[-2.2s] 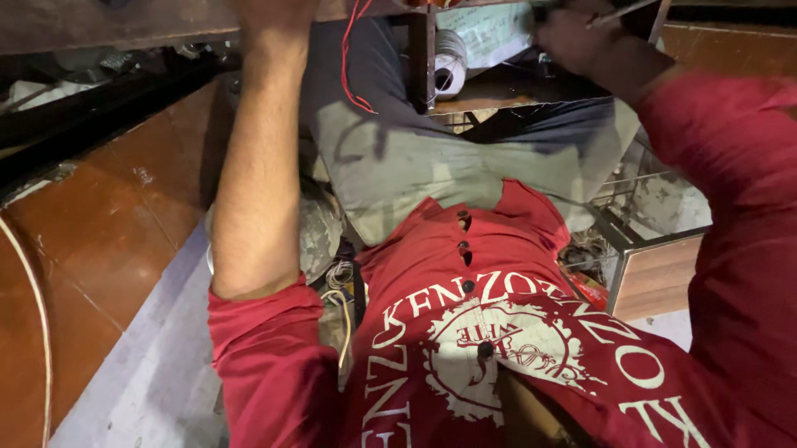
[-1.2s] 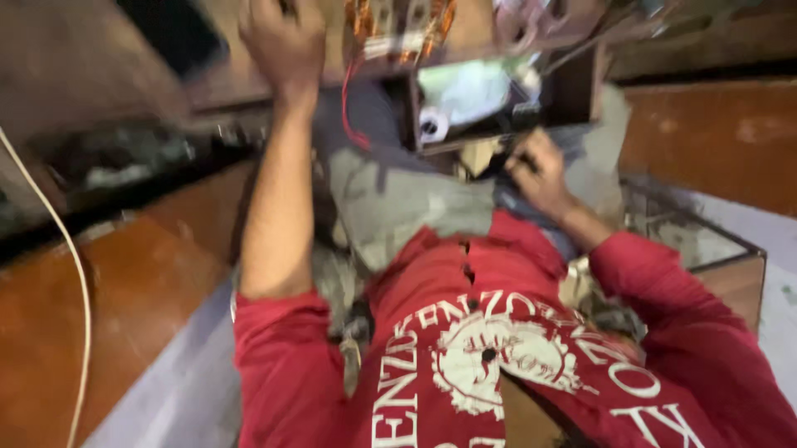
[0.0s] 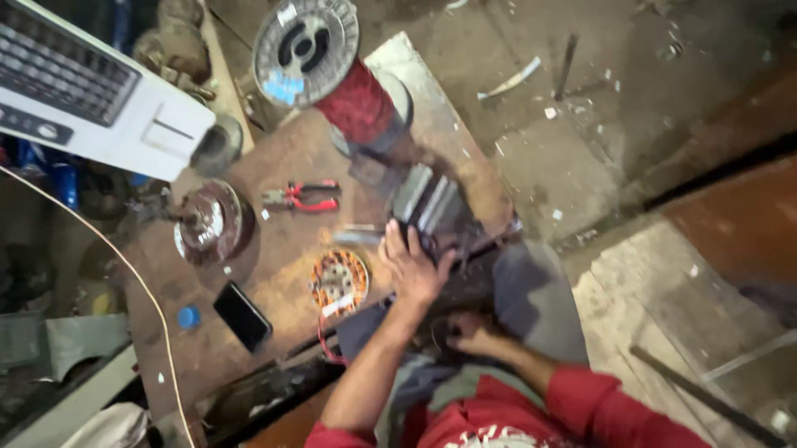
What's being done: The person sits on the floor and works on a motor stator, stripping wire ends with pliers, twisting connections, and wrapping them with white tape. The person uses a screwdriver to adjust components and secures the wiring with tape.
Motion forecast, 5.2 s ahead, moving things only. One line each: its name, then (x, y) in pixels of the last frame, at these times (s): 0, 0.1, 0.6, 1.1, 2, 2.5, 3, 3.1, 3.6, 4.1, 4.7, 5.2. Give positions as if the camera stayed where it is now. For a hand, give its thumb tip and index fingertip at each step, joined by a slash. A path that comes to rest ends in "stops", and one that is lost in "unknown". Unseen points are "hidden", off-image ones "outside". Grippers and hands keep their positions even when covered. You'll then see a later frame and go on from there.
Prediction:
thin coiled wire: (441, 333) (440, 341) hidden hidden (382, 329) (363, 351) (377, 349) (379, 335) (373, 331) (369, 356) stops
left hand: (453, 254)/(411, 229) (456, 269)/(415, 240) (430, 268)/(387, 258) (446, 278)/(415, 261) (366, 339)/(376, 328) (362, 360)/(355, 353) (370, 349)/(373, 346) (372, 356)/(375, 352) (329, 346)/(337, 339) (314, 352)/(318, 345) (308, 354)/(314, 344) (352, 348)/(348, 342)
right hand: (448, 345)/(448, 332) (448, 349)/(446, 334) (429, 334)/(425, 322) (436, 352)/(434, 335) (391, 353)/(385, 336) (377, 349)/(366, 343) (369, 349)/(364, 340) (374, 340)/(368, 331) (406, 295)/(401, 285) (389, 317)/(381, 344) (406, 340)/(403, 342) (370, 355)/(369, 337)

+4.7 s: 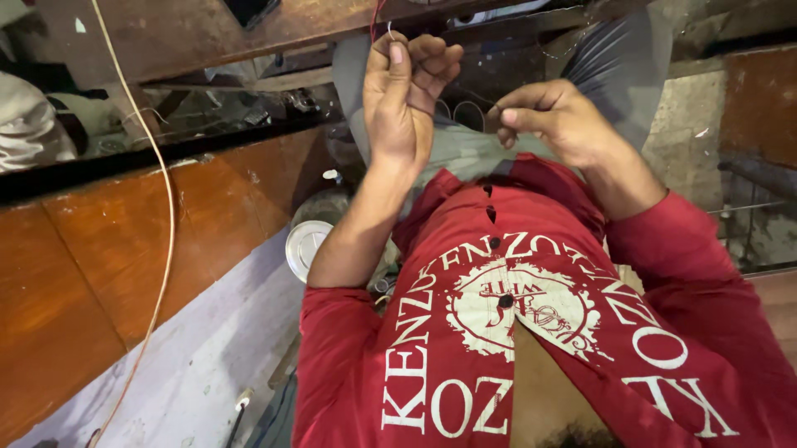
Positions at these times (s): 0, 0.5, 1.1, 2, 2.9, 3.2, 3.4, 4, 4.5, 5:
thin coiled wire: (466, 109) (471, 107) (458, 117) (456, 117) (457, 120) (459, 120) (455, 117) (456, 115) (452, 117) (447, 127)
left hand: (392, 50)/(405, 42) (453, 83)/(452, 72) (449, 94)/(449, 85) (444, 91)/(445, 85) (428, 78)/(449, 75) (444, 90)/(447, 82) (434, 89)/(438, 83) (440, 111)/(438, 100) (443, 120)/(435, 105) (446, 128)/(434, 125)
right hand: (506, 117)/(494, 118) (465, 108)/(478, 83) (466, 101)/(470, 102) (462, 104)/(469, 96) (459, 105)/(460, 94) (457, 102)/(458, 90) (460, 100)/(452, 85) (465, 103)/(454, 90) (468, 107)/(452, 95) (461, 122)/(448, 110)

